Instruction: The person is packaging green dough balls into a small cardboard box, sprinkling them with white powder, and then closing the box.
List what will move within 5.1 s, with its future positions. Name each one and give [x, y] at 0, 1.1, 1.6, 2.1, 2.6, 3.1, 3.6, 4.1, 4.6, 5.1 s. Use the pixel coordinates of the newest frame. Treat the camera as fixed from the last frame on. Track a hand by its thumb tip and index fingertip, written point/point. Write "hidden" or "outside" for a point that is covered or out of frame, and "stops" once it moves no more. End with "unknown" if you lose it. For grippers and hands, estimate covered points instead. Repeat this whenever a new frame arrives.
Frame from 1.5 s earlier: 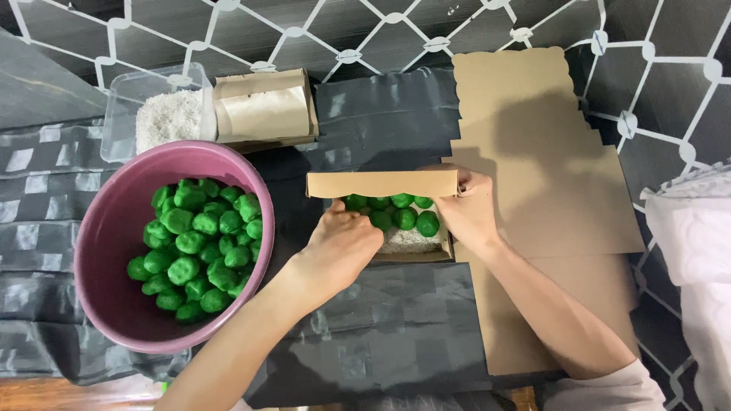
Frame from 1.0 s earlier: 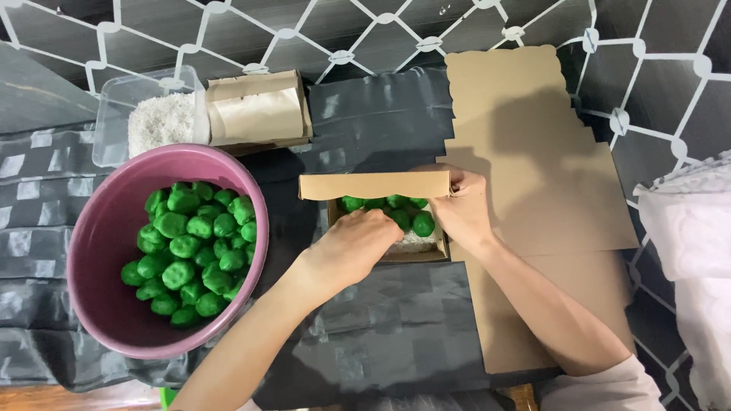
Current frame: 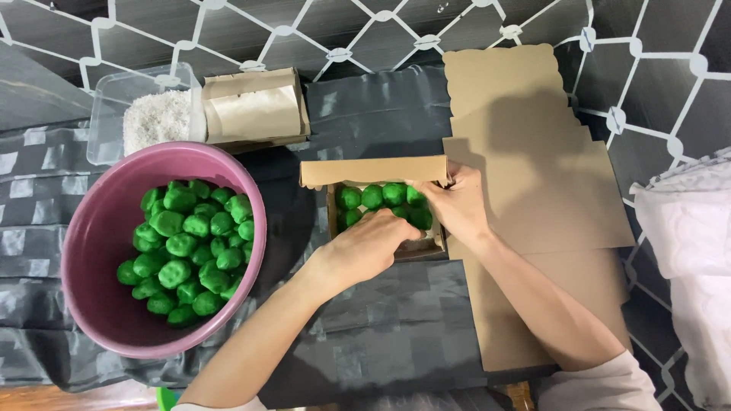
small brown cardboard box: [380, 210] [386, 205] [386, 203] [389, 199] [388, 193] stops
left hand: [382, 244]/[415, 245] [366, 233]/[365, 243] [380, 242]/[378, 248] [380, 228]/[412, 230] [388, 229]/[417, 219] [416, 228]/[406, 234] [389, 225]/[412, 222] [327, 204]/[306, 174] [331, 198]/[324, 180] [331, 192]/[326, 183]
right hand: [411, 180]/[411, 174] [405, 177]/[408, 173] [407, 174]/[407, 176] [413, 174]/[411, 167] [420, 172]/[429, 150] [439, 174]/[443, 145] [442, 176]/[448, 155] [442, 186]/[453, 156] stops

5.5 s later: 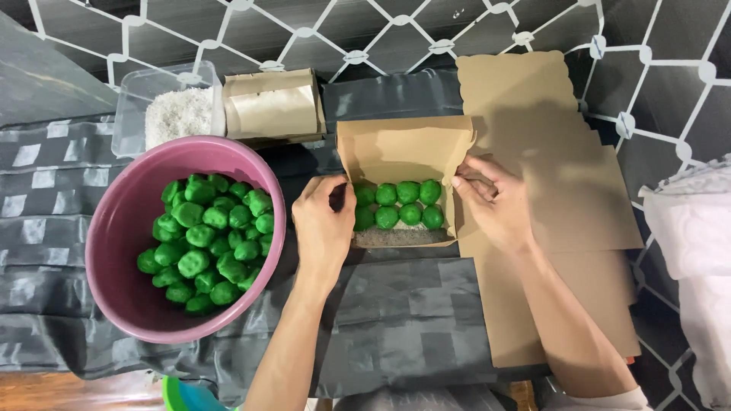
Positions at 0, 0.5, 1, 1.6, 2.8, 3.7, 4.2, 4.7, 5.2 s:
small brown cardboard box: [403, 187] [402, 196] [402, 208] [402, 208] [402, 206] [402, 205] [401, 186] [403, 208] [404, 208]
left hand: [344, 185]/[346, 180] [344, 186]/[345, 183] [325, 204]/[333, 174] [353, 242]/[349, 211] [357, 242]/[354, 225] [325, 200]/[328, 177] [334, 166]/[335, 155] [330, 202]/[343, 177] [359, 231]/[349, 192]
right hand: [453, 180]/[460, 159] [453, 186]/[455, 168] [467, 206]/[445, 172] [470, 229]/[442, 206] [449, 233]/[439, 218] [462, 186]/[467, 155] [439, 152]/[465, 171] [475, 201]/[445, 167] [452, 234]/[450, 180]

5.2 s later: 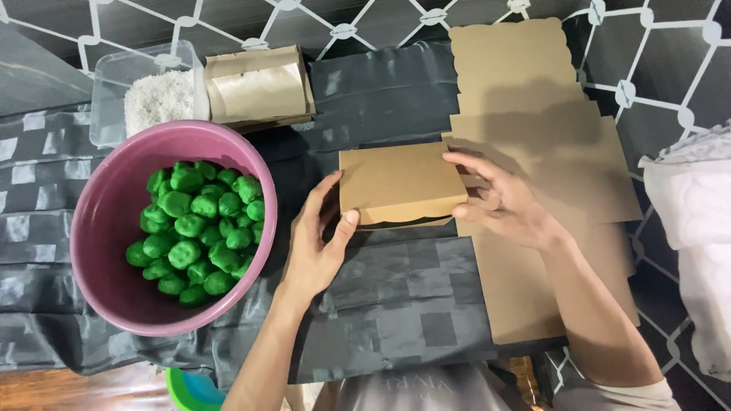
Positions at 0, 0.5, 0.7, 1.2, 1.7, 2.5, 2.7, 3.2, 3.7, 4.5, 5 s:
left hand: [355, 213]/[343, 172] [360, 232]/[348, 184] [353, 230]/[345, 186] [352, 231]/[336, 192] [353, 231]/[335, 194] [350, 232]/[352, 207] [351, 232]/[353, 206] [357, 230]/[361, 203] [361, 226]/[360, 197] [352, 224]/[346, 200] [350, 224]/[351, 207]
right hand: [451, 212]/[448, 156] [441, 230]/[441, 165] [439, 227]/[438, 170] [433, 226]/[434, 176] [376, 222]/[360, 209] [383, 221]/[364, 220] [425, 213]/[411, 194] [459, 211]/[458, 182] [458, 209]/[465, 186] [457, 212]/[455, 193] [460, 210]/[456, 194]

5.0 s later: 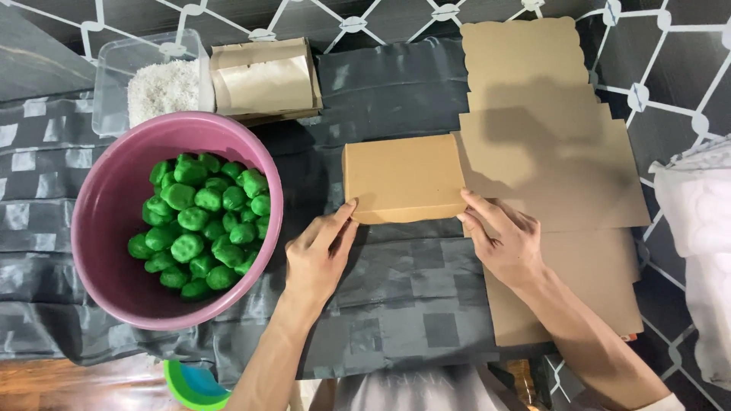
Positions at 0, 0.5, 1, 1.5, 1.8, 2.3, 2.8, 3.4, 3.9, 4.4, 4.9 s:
small brown cardboard box: [404, 179] [404, 179] [402, 183] [401, 182] [402, 183] [399, 183] [400, 182] [422, 169] [428, 177] [417, 170] [409, 173]
left hand: [353, 223]/[354, 206] [356, 220]/[352, 203] [362, 221]/[357, 213] [367, 184]/[340, 145] [373, 188]/[343, 147] [341, 184]/[329, 151] [349, 192]/[345, 167] [324, 187]/[337, 200] [366, 216]/[353, 166] [378, 194]/[347, 150] [402, 190]/[348, 134]
right hand: [465, 211]/[461, 195] [446, 207]/[443, 193] [451, 220]/[445, 202] [445, 159]/[441, 125] [443, 165]/[441, 128] [438, 166]/[438, 130] [427, 163]/[428, 148] [473, 144]/[464, 124] [476, 148]/[461, 135] [463, 153]/[458, 123] [446, 185]/[464, 116]

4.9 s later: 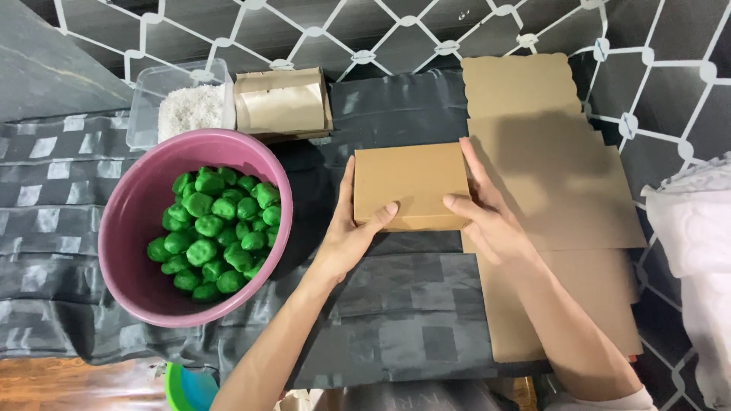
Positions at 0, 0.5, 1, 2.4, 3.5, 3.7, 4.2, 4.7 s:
small brown cardboard box: [411, 187] [424, 155] [397, 137] [69, 111] [92, 97] [95, 106] stops
left hand: [403, 201]/[356, 150] [413, 188]/[353, 170] [402, 144]/[336, 156] [54, 130]/[63, 123] [102, 132]/[64, 125] [85, 142]/[51, 135] [261, 209]/[270, 199] [429, 217]/[441, 223]
right hand: [445, 199]/[462, 137] [466, 174]/[495, 123] [462, 131]/[476, 87] [479, 179]/[468, 169] [470, 188]/[457, 178] [467, 191]/[459, 179] [446, 209]/[437, 199] [446, 213]/[435, 202]

